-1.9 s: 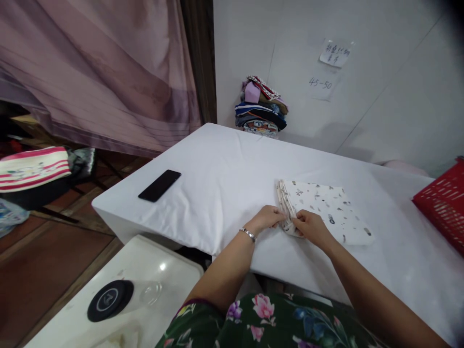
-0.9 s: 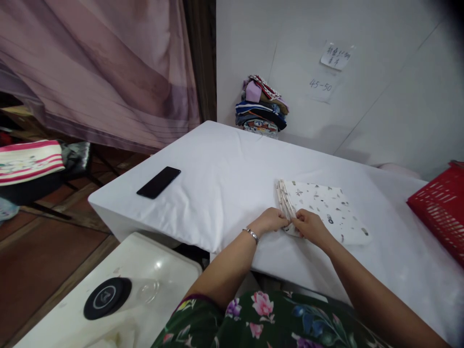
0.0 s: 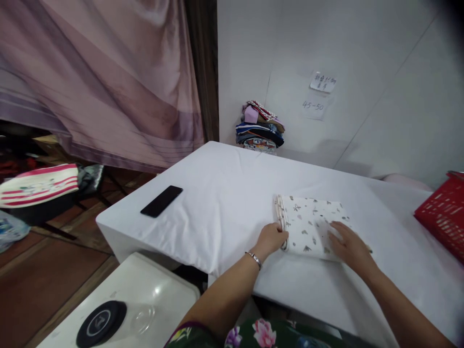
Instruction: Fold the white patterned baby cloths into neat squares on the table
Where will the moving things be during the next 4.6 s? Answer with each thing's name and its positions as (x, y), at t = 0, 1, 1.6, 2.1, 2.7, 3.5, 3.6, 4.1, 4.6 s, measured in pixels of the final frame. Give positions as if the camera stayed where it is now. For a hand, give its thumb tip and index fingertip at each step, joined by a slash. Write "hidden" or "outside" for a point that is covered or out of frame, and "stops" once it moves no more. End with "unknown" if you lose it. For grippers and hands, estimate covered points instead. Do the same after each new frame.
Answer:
white patterned baby cloth: (317, 224) (324, 237) (324, 238) (323, 239) (323, 239) stops
left hand: (285, 234)/(284, 237) (286, 224)/(279, 213) (287, 208)/(282, 207) (287, 207)/(283, 205) (282, 203)/(280, 204) (294, 201)/(293, 197) (298, 203)/(298, 202) (296, 206)/(297, 206) (295, 207)/(299, 207)
right hand: (330, 235)/(329, 227) (359, 256)/(364, 246) (344, 219)/(347, 216) (344, 216)/(344, 215) (343, 215)/(342, 213) (339, 213)/(333, 206) (334, 213)/(328, 207) (329, 212)/(323, 209) (330, 213)/(325, 214)

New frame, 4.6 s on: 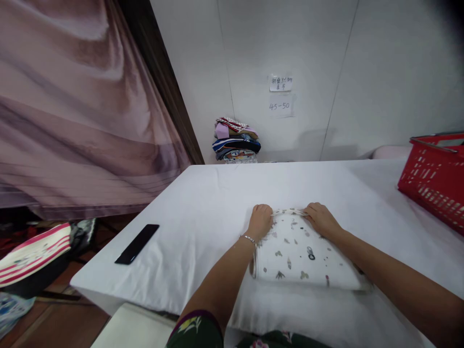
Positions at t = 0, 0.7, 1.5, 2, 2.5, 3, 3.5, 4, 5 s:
white patterned baby cloth: (299, 243) (299, 242) (299, 241) (302, 245) (302, 245) (299, 246) (300, 247) (304, 169) (285, 219)
left hand: (268, 217)/(273, 216) (269, 211)/(271, 212) (268, 212)/(271, 215) (267, 219)/(268, 221) (272, 222)/(267, 222) (267, 221)/(264, 220) (264, 225)/(264, 225) (258, 183)/(259, 178) (276, 240)/(276, 239)
right hand: (305, 214)/(303, 216) (304, 210)/(302, 211) (301, 212)/(297, 210) (303, 209)/(304, 200) (316, 216)/(321, 215) (310, 206)/(310, 208) (317, 208)/(308, 197) (337, 173)/(333, 151) (319, 238)/(312, 235)

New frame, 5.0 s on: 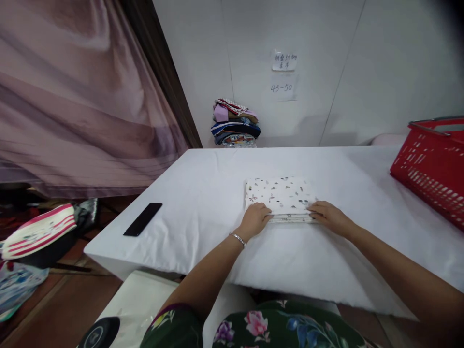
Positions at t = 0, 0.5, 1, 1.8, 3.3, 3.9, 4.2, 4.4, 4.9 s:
left hand: (272, 215)/(272, 214) (272, 214)/(272, 215) (273, 217)/(272, 216) (267, 218)/(268, 218) (251, 225)/(249, 226) (254, 224)/(249, 226) (254, 225)/(250, 227) (251, 224)/(249, 226) (249, 221)/(248, 217)
right hand: (312, 213)/(305, 211) (315, 213)/(310, 213) (313, 217)/(308, 213) (316, 217)/(312, 215) (256, 216)/(254, 219) (256, 218)/(254, 219) (255, 216)/(256, 218) (257, 216)/(257, 219) (258, 222)/(254, 219)

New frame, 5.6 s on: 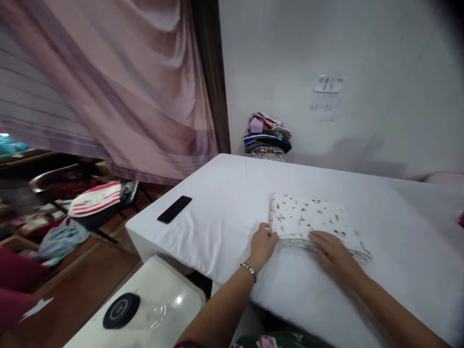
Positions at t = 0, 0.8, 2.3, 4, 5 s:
white patterned baby cloth: (314, 221) (314, 220) (325, 236) (324, 232) (324, 236)
left hand: (273, 234)/(270, 228) (280, 228)/(271, 222) (291, 250)/(285, 247) unknown
right hand: (316, 248)/(310, 237) (358, 242)/(370, 255) (380, 254)/(380, 244) (293, 244)/(285, 228) (295, 247)/(291, 242)

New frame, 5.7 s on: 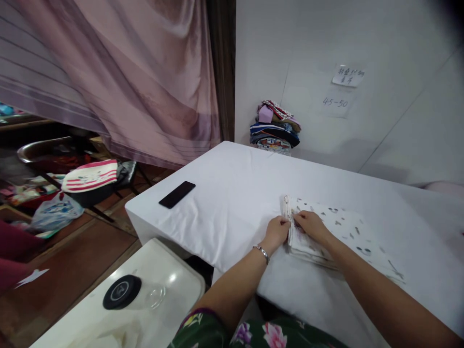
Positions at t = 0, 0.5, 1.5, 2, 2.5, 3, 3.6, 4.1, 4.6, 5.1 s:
left hand: (289, 223)/(291, 225) (287, 224)/(291, 226) (287, 225)/(291, 227) (289, 225)/(293, 226) (288, 225)/(291, 227) (288, 227)/(290, 228) (287, 225)/(290, 228) (287, 228)/(290, 230) (287, 226)/(290, 226) (296, 202)/(291, 204)
right hand: (294, 217)/(296, 225) (292, 217)/(294, 222) (293, 219)/(293, 224) (295, 219)/(294, 223) (295, 218)/(297, 225) (299, 218)/(298, 217) (289, 220)/(291, 222) (294, 255)/(295, 233) (296, 255)/(291, 240) (294, 259)/(286, 242)

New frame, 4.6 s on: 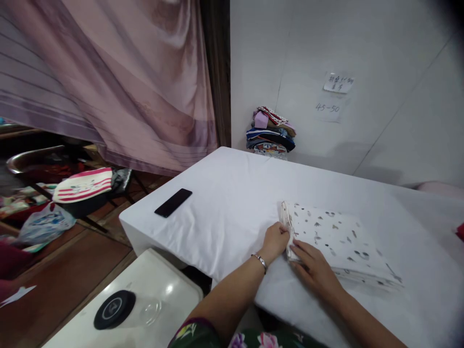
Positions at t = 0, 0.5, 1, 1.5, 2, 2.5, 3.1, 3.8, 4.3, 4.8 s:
left hand: (285, 232)/(288, 232) (293, 207)/(288, 209) (284, 203)/(282, 206) (297, 208)/(294, 198) (305, 227)/(302, 216) (296, 236)/(290, 218) (328, 268)/(328, 262) (324, 267)/(326, 264) (312, 266)/(326, 260) (309, 262)/(329, 256)
right hand: (295, 262)/(290, 247) (293, 266)/(285, 249) (295, 266)/(285, 249) (316, 257)/(310, 234) (346, 245)/(343, 235) (372, 251)/(375, 238) (385, 272)/(372, 260) (387, 279)/(372, 269) (399, 284)/(380, 266) (405, 280)/(384, 259)

